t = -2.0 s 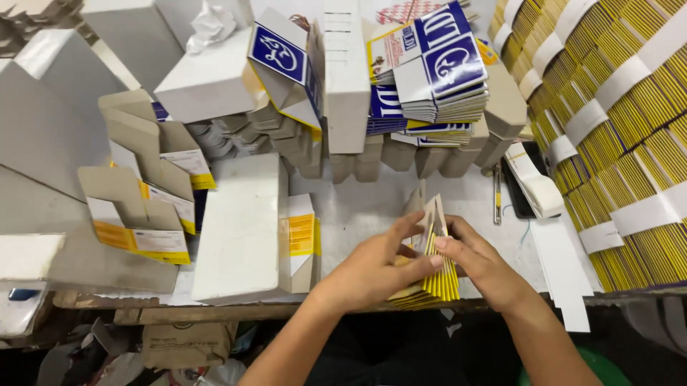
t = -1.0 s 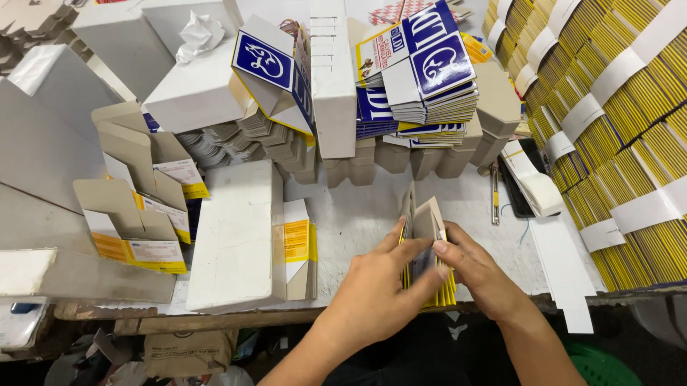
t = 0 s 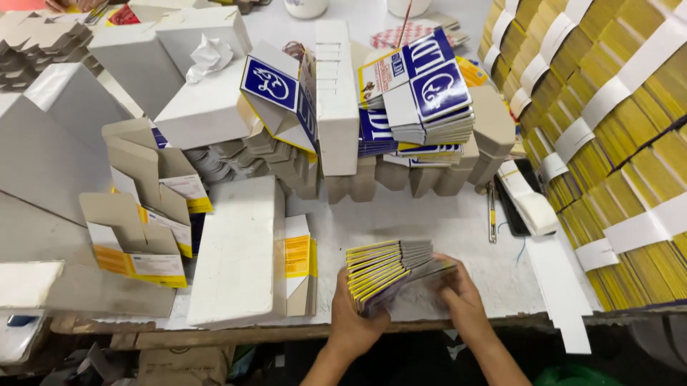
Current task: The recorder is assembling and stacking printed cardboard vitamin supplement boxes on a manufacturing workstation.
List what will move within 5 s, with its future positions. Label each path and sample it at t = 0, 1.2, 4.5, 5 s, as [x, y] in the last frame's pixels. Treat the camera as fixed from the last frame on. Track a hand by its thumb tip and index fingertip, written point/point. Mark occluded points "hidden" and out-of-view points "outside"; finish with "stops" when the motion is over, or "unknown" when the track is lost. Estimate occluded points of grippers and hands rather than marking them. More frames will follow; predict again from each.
bundle of flat printed LDI cartons: [392, 270] [405, 74] stops
small batch of blue and yellow cartons: hidden hidden [146, 155] [140, 138]
left hand: [386, 305]/[371, 266] [141, 366]/[93, 349] [164, 188]/[144, 162] [144, 141]/[141, 145]
right hand: [442, 292]/[437, 255] [492, 27]/[471, 24] unknown

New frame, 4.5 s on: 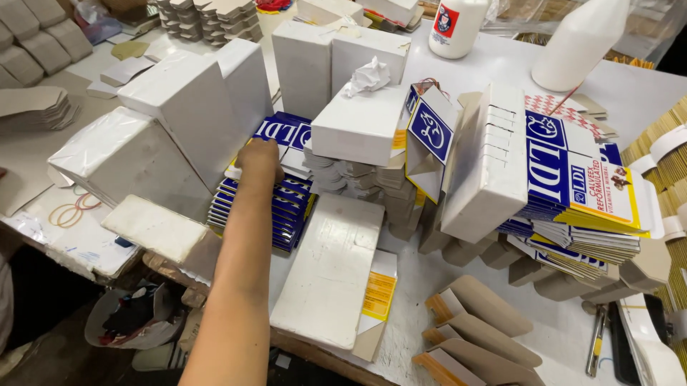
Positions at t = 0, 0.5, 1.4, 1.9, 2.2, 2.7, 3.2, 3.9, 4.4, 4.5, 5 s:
bundle of flat printed LDI cartons: hidden hidden outside [477, 351] [469, 340] [461, 334] [457, 341] [489, 360] [498, 379] [500, 378] [480, 359]
small batch of blue and yellow cartons: [274, 145] [274, 127] outside hidden hidden hidden hidden hidden hidden hidden hidden
white wrapped block: [360, 123] [360, 123] [360, 123] [360, 123] [360, 123] [367, 113] [391, 118] [386, 126] stops
half-open blue LDI carton: [429, 137] [429, 137] [429, 137] [429, 137] [429, 137] [433, 134] [447, 134] stops
left hand: [276, 180]/[268, 150] [276, 132]/[271, 133] [422, 381]/[404, 351] [483, 244]/[476, 205] [301, 72]/[290, 84] [348, 92]/[354, 108] [361, 96]/[372, 111] outside [473, 379]/[435, 322] outside/[446, 327] outside/[463, 355]

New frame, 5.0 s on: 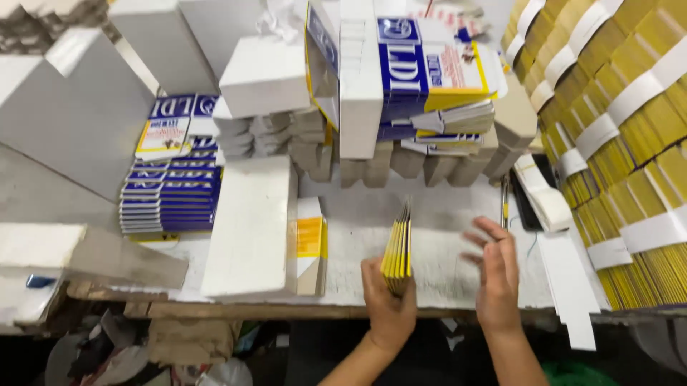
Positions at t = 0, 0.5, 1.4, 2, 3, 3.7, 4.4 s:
bundle of flat printed LDI cartons: [398, 249] [435, 259] [436, 253] [435, 255] [441, 246] [448, 249] [447, 244]
small batch of blue and yellow cartons: [175, 123] [175, 123] [175, 123] [175, 123] [191, 114] [186, 125] [180, 109]
left hand: [408, 278]/[393, 254] [411, 266]/[392, 206] [437, 266]/[411, 220] [410, 255]/[400, 195] [199, 138]/[170, 118] [186, 155]/[186, 148] [169, 133]/[169, 133]
right hand: [492, 237]/[489, 218] [459, 253]/[452, 221] [461, 242]/[441, 222] [449, 256]/[450, 217] [430, 272]/[441, 258] [435, 273]/[456, 246] [436, 270]/[454, 246]

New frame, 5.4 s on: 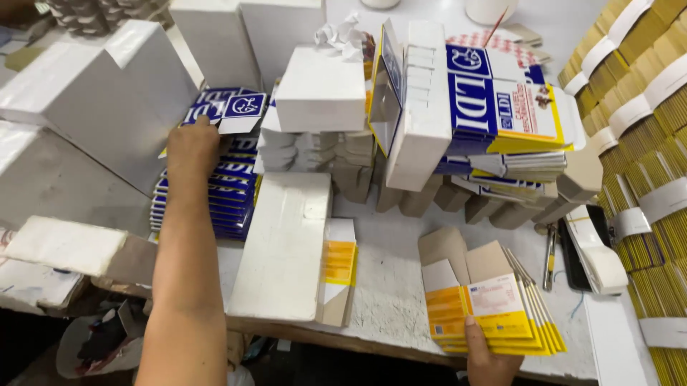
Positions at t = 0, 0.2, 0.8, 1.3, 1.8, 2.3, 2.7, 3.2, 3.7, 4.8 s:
bundle of flat printed LDI cartons: [486, 297] [489, 299] [489, 304] [489, 301] [485, 300] [485, 301] [502, 308] [527, 318] [511, 318] [492, 325]
small batch of blue and yellow cartons: [220, 116] [228, 109] [222, 129] [223, 130] [227, 117] [204, 36] [563, 383] [518, 332] hidden hidden
left hand: [221, 141]/[207, 138] [206, 127]/[209, 121] [216, 174]/[212, 162] [211, 155]/[210, 157] [210, 137]/[209, 133] [131, 90]/[124, 76] [377, 316]/[440, 311] [439, 276]/[472, 242] [445, 296]/[468, 231] outside/[483, 273]
right hand: [473, 319]/[492, 301] [474, 325]/[497, 302] [474, 327]/[501, 302] [473, 326]/[491, 306] [472, 323]/[485, 307] [471, 325]/[478, 312] [518, 344]/[518, 321] [535, 361]/[527, 319] [477, 362]/[500, 324] [551, 347]/[487, 306]

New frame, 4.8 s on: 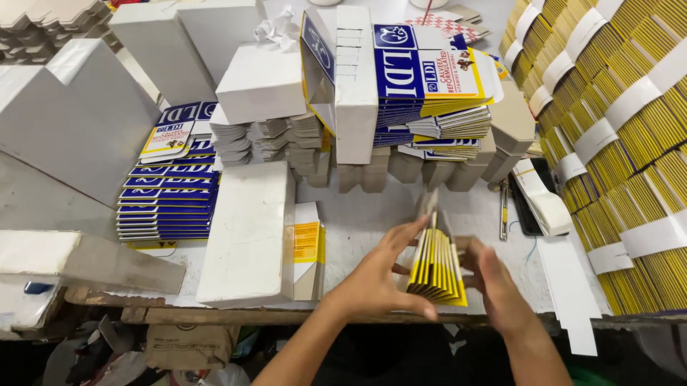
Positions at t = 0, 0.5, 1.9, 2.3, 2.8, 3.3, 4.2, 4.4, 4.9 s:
bundle of flat printed LDI cartons: [436, 259] [434, 247] [445, 251] [446, 256] [451, 248] [442, 251] [407, 275] [411, 270] [430, 269]
left hand: [436, 320]/[425, 216] [421, 251]/[417, 219] [455, 261]/[433, 225] [449, 271]/[423, 229] [441, 258]/[437, 202] [453, 276]/[408, 185] [394, 297]/[351, 240] [402, 295]/[355, 240] [449, 314]/[419, 267]
right hand: [484, 267]/[437, 247] [448, 233]/[439, 216] [466, 225]/[443, 224] [472, 228]/[445, 227] [480, 224]/[454, 228] [471, 230]/[464, 210] [464, 252]/[450, 259] [469, 253]/[453, 259] [441, 247]/[436, 221]

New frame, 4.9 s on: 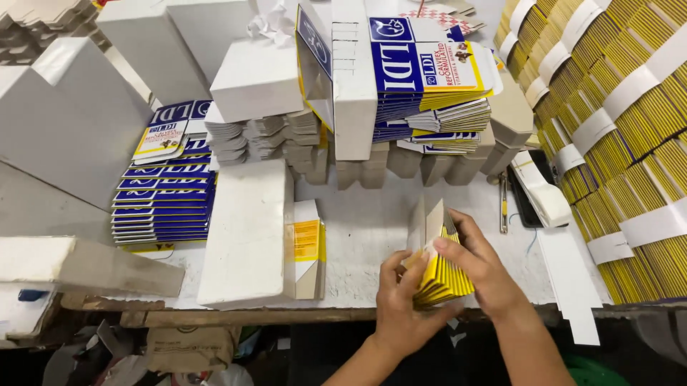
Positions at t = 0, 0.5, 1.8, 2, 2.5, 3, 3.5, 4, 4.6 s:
bundle of flat printed LDI cartons: [436, 261] [439, 256] [447, 252] [417, 248] [410, 274] [414, 254] [415, 248] [449, 309] outside
left hand: [456, 305]/[425, 259] [432, 253]/[416, 219] [473, 301]/[418, 206] [428, 291]/[396, 250] [405, 281]/[386, 251] [405, 277]/[388, 250] [406, 274]/[391, 253] [410, 311]/[431, 280] [278, 138]/[273, 151]
right hand: [448, 238]/[441, 213] [445, 235]/[432, 211] [461, 231]/[439, 214] [471, 238]/[433, 229] [448, 273]/[446, 254] [446, 268]/[451, 250] [470, 272]/[497, 224] [467, 334]/[472, 286] outside

